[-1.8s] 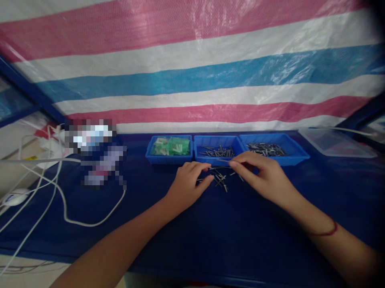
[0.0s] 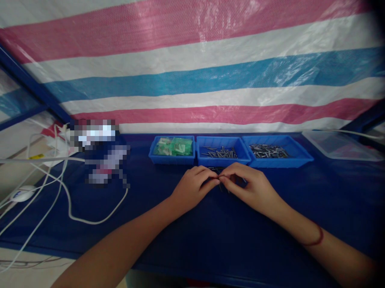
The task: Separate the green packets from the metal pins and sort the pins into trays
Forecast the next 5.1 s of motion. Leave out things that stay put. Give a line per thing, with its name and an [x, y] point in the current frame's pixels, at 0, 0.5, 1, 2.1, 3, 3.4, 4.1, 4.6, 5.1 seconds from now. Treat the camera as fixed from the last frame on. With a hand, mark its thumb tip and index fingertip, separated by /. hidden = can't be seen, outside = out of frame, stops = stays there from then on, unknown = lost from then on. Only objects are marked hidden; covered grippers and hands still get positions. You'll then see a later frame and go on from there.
metal pin: hidden hidden hidden [220, 178] [267, 146] hidden hidden hidden hidden
left hand: [219, 182]/[219, 180] [219, 181]/[216, 174] [209, 182]/[207, 179] [221, 181]/[222, 182] [218, 184]/[218, 175] [215, 187]/[216, 178] [214, 182]/[217, 173] [218, 185]/[213, 180] [217, 177]/[216, 172]
right hand: [223, 179]/[222, 182] [227, 177]/[224, 181] [280, 147]/[283, 153] [224, 179]/[223, 181] [271, 149]/[272, 152] [266, 149]/[264, 153] [225, 183]/[220, 179] [224, 183]/[219, 182] [222, 180]/[218, 184]

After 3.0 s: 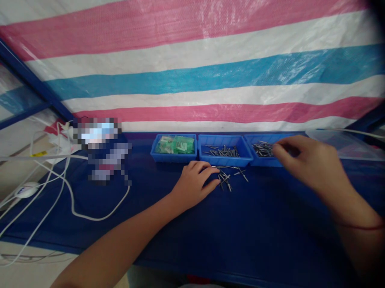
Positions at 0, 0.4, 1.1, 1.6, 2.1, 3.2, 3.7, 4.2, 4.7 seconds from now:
metal pin: hidden hidden hidden hidden [221, 175] [223, 175] [243, 150] hidden hidden
left hand: [220, 182]/[220, 173] [217, 185]/[218, 177] [216, 180]/[219, 171] [220, 183]/[215, 178] [219, 176]/[218, 170] [223, 179]/[225, 179] [223, 181]/[223, 172] [239, 215]/[251, 206] [228, 198]/[236, 197]
right hand: [274, 148]/[275, 151] [269, 147]/[266, 152] [226, 181]/[222, 178] [226, 181]/[220, 180] [224, 178]/[220, 183] [226, 175]/[224, 175] [254, 158]/[251, 158] [264, 149]/[264, 146] [248, 162]/[249, 165]

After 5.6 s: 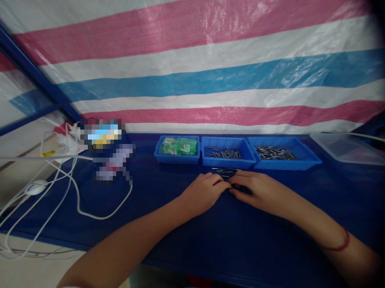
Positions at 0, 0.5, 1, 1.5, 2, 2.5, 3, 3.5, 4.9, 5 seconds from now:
metal pin: hidden [227, 180] [226, 178] [228, 176] [222, 175] [285, 134] hidden hidden hidden hidden
metal pin: hidden hidden hidden hidden hidden [218, 183] [219, 181] [220, 181] [228, 177] [228, 178]
left hand: [224, 191]/[230, 189] [227, 186]/[231, 182] [227, 183]/[226, 182] [228, 182]/[229, 182] [227, 179]/[223, 177] [218, 181]/[215, 175] [215, 182]/[213, 182] [216, 183]/[213, 182] [230, 183]/[230, 180] [229, 183]/[229, 180]
right hand: [233, 191]/[230, 192] [231, 181]/[228, 184] [230, 180]/[226, 177] [232, 176]/[230, 175] [232, 178]/[230, 179] [294, 140]/[289, 144] [280, 142]/[279, 145] [228, 182]/[227, 182] [229, 174]/[229, 177] [229, 175]/[230, 177]

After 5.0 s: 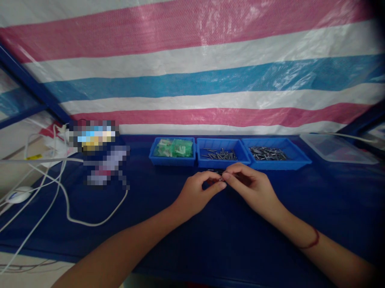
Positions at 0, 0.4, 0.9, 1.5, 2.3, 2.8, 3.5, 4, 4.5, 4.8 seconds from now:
metal pin: [224, 180] [220, 170] hidden hidden hidden hidden hidden hidden hidden hidden
metal pin: hidden hidden hidden hidden [220, 189] [220, 189] [221, 185] [219, 177] stops
left hand: [225, 185]/[224, 182] [218, 178]/[216, 171] [216, 186]/[217, 178] [214, 183]/[212, 184] [218, 175]/[218, 175] [218, 178]/[218, 175] [221, 186]/[221, 186] [221, 182]/[219, 177] [216, 174]/[212, 170] [217, 175]/[215, 174]
right hand: [225, 177]/[226, 179] [229, 173]/[227, 174] [261, 149]/[260, 152] [222, 185]/[219, 187] [220, 182]/[216, 184] [230, 173]/[228, 176] [250, 159]/[245, 157] [224, 178]/[223, 178] [219, 180]/[214, 182] [219, 181]/[218, 178]

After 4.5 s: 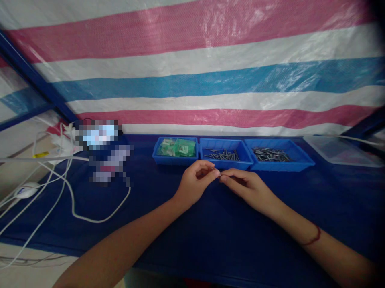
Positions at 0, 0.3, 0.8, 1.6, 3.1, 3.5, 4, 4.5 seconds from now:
metal pin: [220, 175] [220, 174] [248, 150] hidden hidden hidden hidden hidden
left hand: [219, 173]/[214, 169] [220, 174]/[218, 173] [219, 180]/[219, 176] [216, 178]/[215, 179] [223, 183]/[223, 182] [220, 176]/[219, 173] [227, 187]/[229, 178] [220, 183]/[224, 182]
right hand: [221, 180]/[217, 181] [222, 180]/[221, 178] [256, 154]/[254, 154] [229, 181]/[225, 180] [226, 177]/[223, 176] [232, 174]/[228, 172] [263, 150]/[261, 147] [226, 181]/[225, 177]

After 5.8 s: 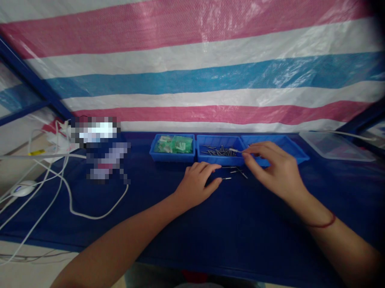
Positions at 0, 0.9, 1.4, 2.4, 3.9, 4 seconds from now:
metal pin: [226, 178] [222, 179] [219, 174] [218, 168] hidden hidden
left hand: [221, 182]/[222, 169] [217, 181]/[221, 180] [216, 175]/[217, 167] [216, 171]/[218, 169] [219, 182]/[222, 181] [221, 182]/[222, 174]
right hand: [246, 157]/[244, 157] [241, 161]/[238, 164] [223, 178]/[219, 179] [221, 172]/[220, 172] [239, 175]/[244, 179] [237, 176]/[243, 180]

